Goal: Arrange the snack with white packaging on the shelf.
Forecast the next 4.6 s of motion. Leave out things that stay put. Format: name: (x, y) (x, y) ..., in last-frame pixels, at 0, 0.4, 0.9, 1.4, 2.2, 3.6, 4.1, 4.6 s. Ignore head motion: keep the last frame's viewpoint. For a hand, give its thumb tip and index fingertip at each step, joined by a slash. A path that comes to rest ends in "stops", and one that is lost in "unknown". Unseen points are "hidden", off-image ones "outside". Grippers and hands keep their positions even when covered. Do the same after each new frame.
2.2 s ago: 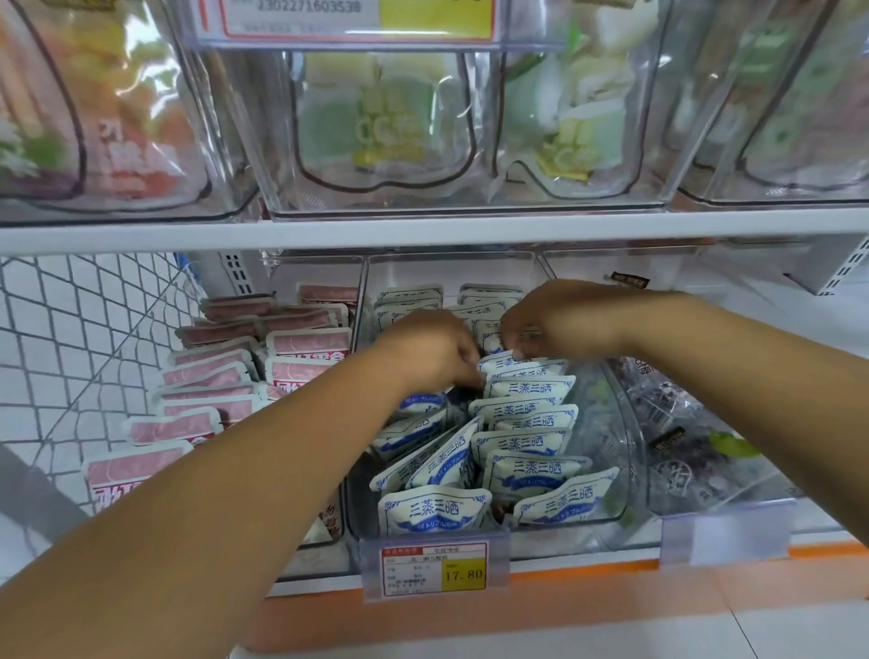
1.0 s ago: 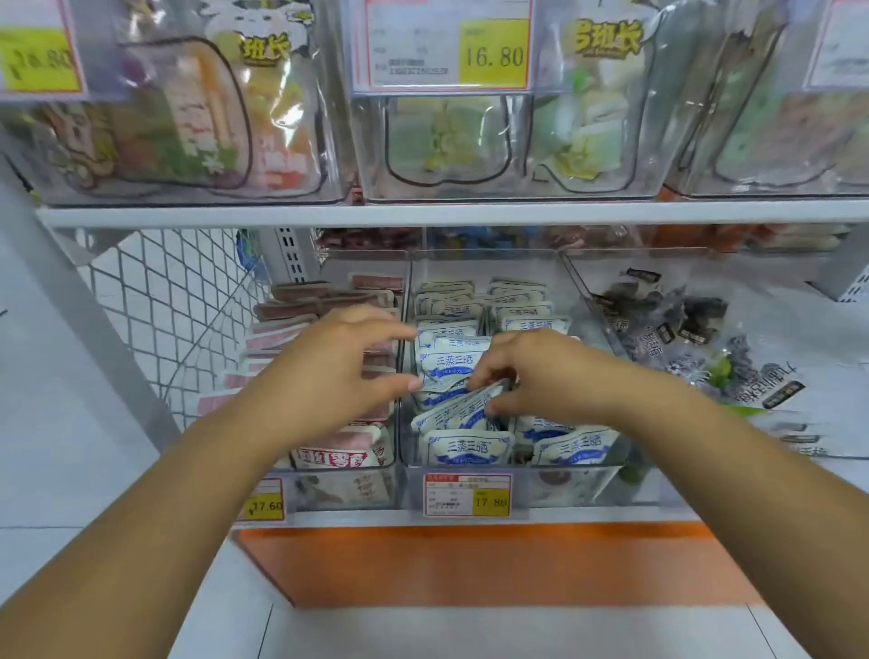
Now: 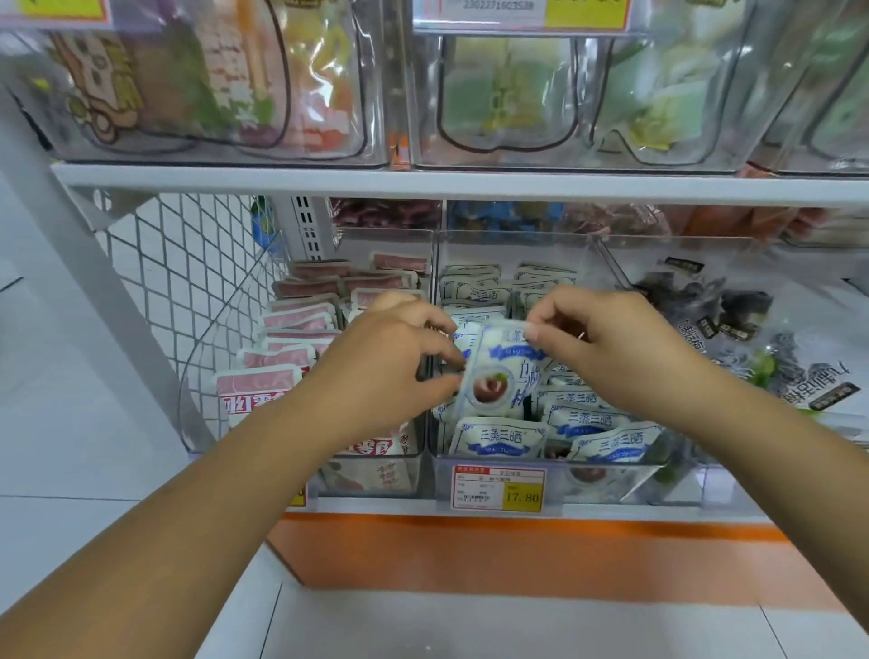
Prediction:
white and blue snack packet: (498, 371) (477, 406) (495, 401) (492, 398) stops
left hand: (459, 373)/(463, 361) (462, 382)/(469, 353) (486, 445)/(481, 405) (552, 433)/(561, 395) (479, 368)/(473, 346) (461, 387)/(458, 314) stops
right hand: (524, 328)/(527, 341) (488, 407)/(479, 409) (515, 431)/(507, 414) (598, 437)/(575, 412) (562, 374)/(556, 355) (488, 321)/(498, 326) (476, 312)/(475, 310) (476, 303)/(471, 281)

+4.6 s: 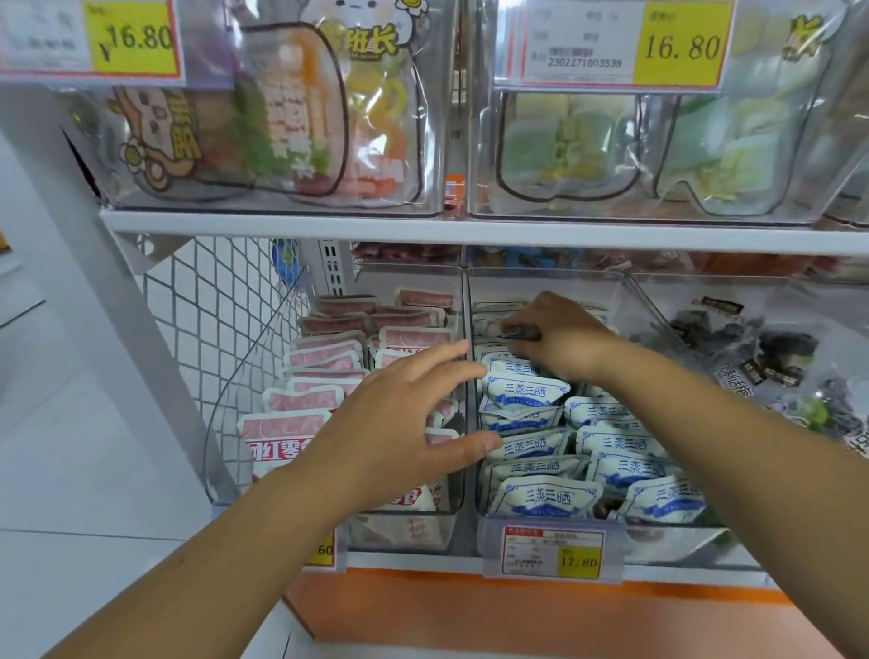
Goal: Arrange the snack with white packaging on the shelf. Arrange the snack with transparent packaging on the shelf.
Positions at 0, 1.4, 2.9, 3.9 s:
left hand: (504, 440)/(496, 363) (513, 469)/(562, 413) (605, 502)/(598, 442) outside
right hand: (505, 342)/(499, 318) (632, 471)/(598, 408) (620, 498)/(595, 426) outside

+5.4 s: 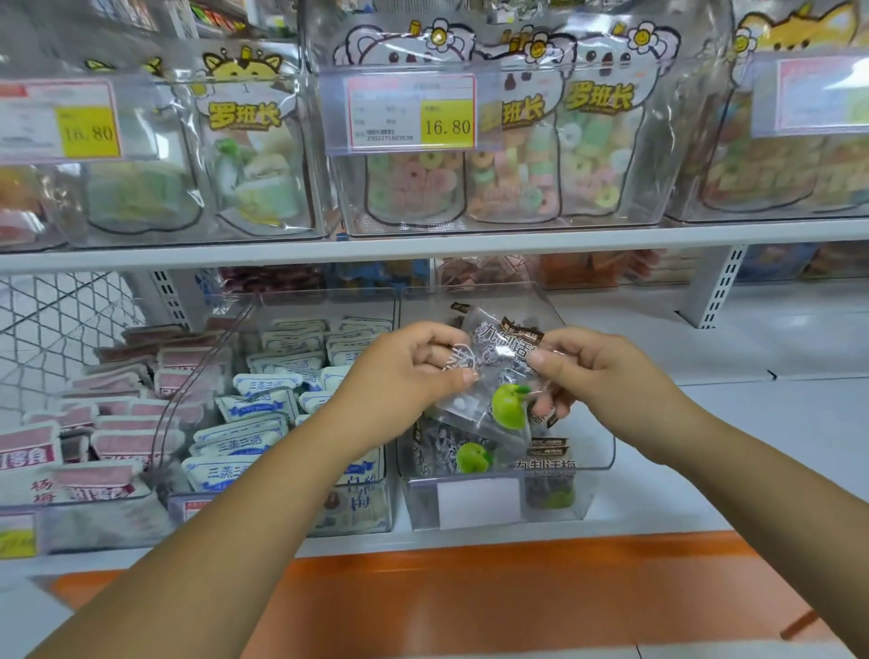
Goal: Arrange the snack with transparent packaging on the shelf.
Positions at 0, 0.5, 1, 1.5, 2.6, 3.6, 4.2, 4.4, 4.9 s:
clear plum snack packet: (492, 378) (383, 352) (355, 365) (420, 369) (454, 453) (468, 469) (468, 469) hidden hidden
clear plum snack packet: hidden (442, 401) (431, 416) (509, 379) (458, 435) (484, 458) (484, 458) hidden hidden
left hand: (475, 375)/(473, 343) (377, 336)/(366, 305) (346, 347)/(340, 320) (416, 351)/(407, 325) (459, 460)/(462, 411) (455, 393)/(465, 366) (426, 410)/(437, 386) (459, 465)/(465, 433) (447, 450)/(460, 442)
right hand: (529, 357)/(527, 370) (464, 392)/(446, 392) (425, 453)/(406, 389) (544, 363)/(516, 333) (465, 456)/(466, 431) (494, 392)/(477, 402) (473, 430)/(421, 416) (455, 434)/(426, 418) (464, 403)/(464, 400)

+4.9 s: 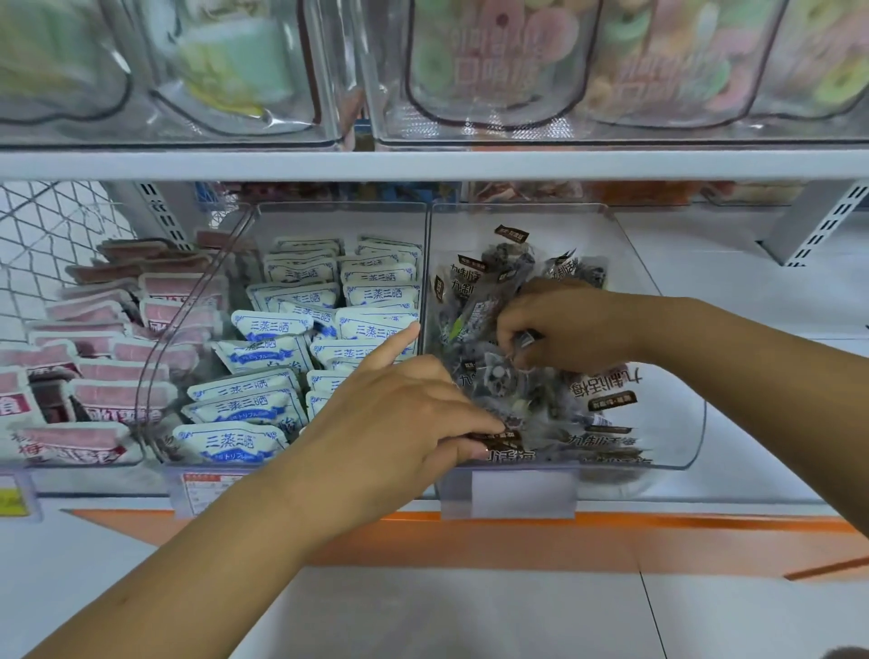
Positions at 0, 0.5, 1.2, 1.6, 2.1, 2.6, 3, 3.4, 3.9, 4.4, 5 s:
clear plum snack packet: (505, 374) (516, 380) (515, 355) (502, 309) (515, 308) (525, 367) (542, 393) (522, 421) (502, 407) (502, 407) hidden
clear plum snack packet: hidden hidden hidden hidden hidden hidden hidden (562, 343) (536, 319) (533, 343) (510, 382)
left hand: (496, 442)/(508, 424) (494, 445)/(510, 413) (513, 402)/(501, 358) (474, 304)/(469, 270) (482, 321)/(489, 284) (520, 381)/(541, 328) (544, 456)/(554, 370) (517, 420)/(507, 400) (520, 317)/(510, 229) (507, 343)/(503, 313) (507, 465)/(505, 436)
right hand: (508, 360)/(509, 359) (496, 385)/(504, 361) (523, 326)/(540, 309) (538, 279)/(544, 248) (538, 340)/(534, 287) (571, 344)/(538, 325) (548, 394)/(514, 357) (577, 302)/(569, 302) (560, 277)/(565, 284) (526, 336)/(501, 314) (505, 384)/(489, 356)

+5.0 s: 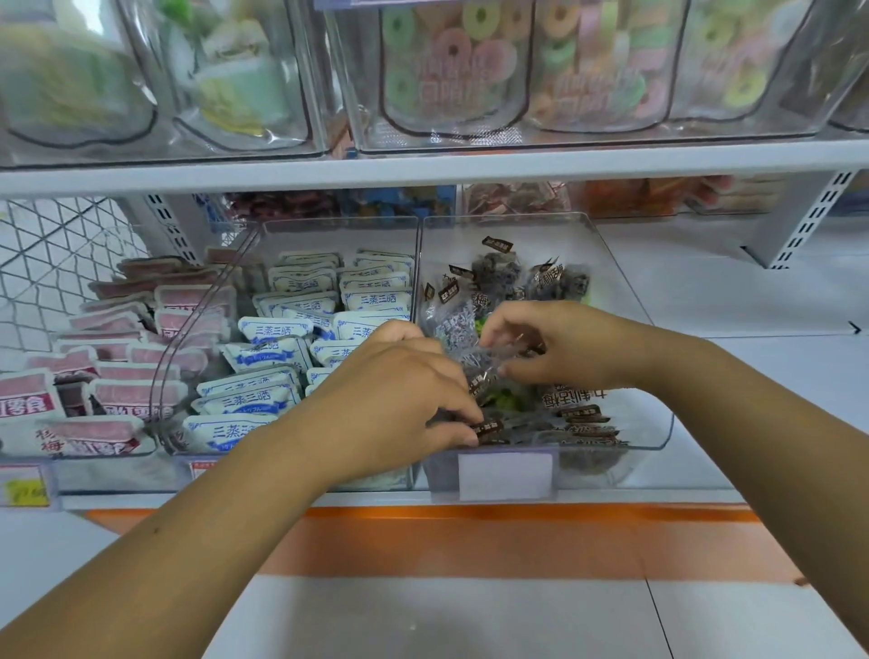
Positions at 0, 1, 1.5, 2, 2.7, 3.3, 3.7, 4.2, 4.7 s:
clear plum snack packet: hidden hidden hidden hidden (552, 373) (554, 358) (578, 302) (577, 353) (628, 373)
left hand: (490, 445)/(489, 422) (471, 390)/(480, 361) (468, 385)/(477, 365) (467, 368)/(480, 361) (509, 430)/(533, 358) (559, 405)/(550, 357) (573, 351)/(534, 280) (574, 331)/(576, 293) (611, 308)/(568, 311)
right hand: (491, 376)/(474, 350) (529, 397)/(529, 380) (501, 444)/(485, 436) (490, 389)/(498, 409) (585, 418)/(554, 427) (556, 395)/(533, 332) (581, 311)/(599, 241) (594, 339)/(577, 315) (663, 368)/(650, 356)

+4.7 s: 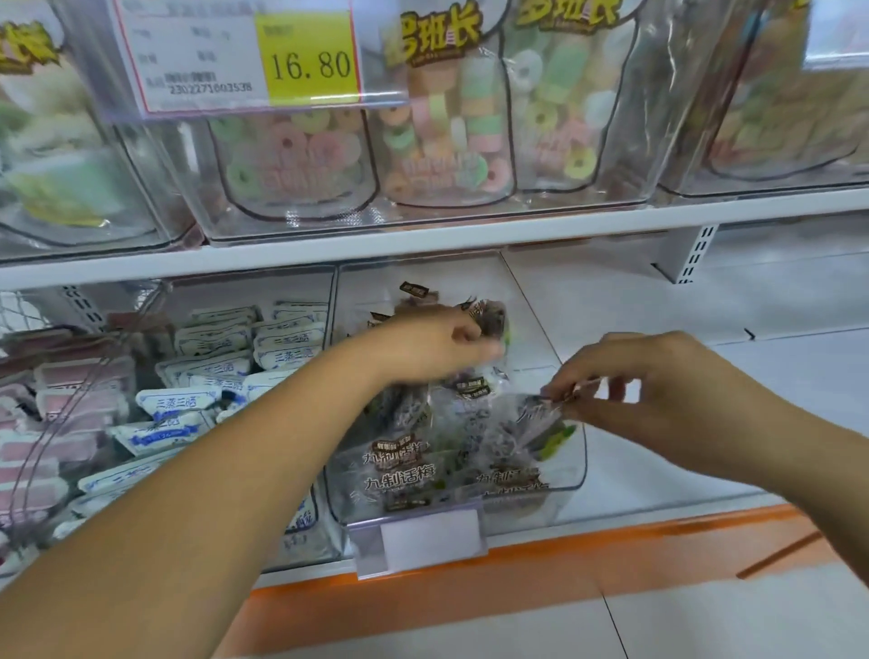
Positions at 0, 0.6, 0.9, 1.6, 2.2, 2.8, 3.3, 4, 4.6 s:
clear plum snack packet: (527, 424) (514, 450) (515, 467) (515, 462) (517, 447) (495, 457) (495, 457) (495, 457) hidden
clear plum snack packet: (466, 405) (466, 405) (466, 405) (484, 404) (480, 380) (473, 364) (431, 367) (417, 366) (478, 374)
clear plum snack packet: hidden hidden hidden hidden hidden hidden (485, 350) (495, 347) (485, 425)
left hand: (517, 351)/(484, 352) (381, 425)/(411, 410) (494, 358)/(500, 341) (491, 414)/(470, 392) (479, 371)/(472, 353) (478, 341)/(458, 349) (461, 346)/(452, 326) (440, 318)/(446, 308) (491, 358)/(499, 345)
right hand: (561, 414)/(544, 406) (535, 429)/(523, 432) (532, 454)/(503, 445) (528, 438)/(505, 444) (539, 417)/(511, 416) (485, 370)/(492, 289) (455, 383)/(493, 294) (504, 362)/(504, 314) (494, 411)/(454, 395)

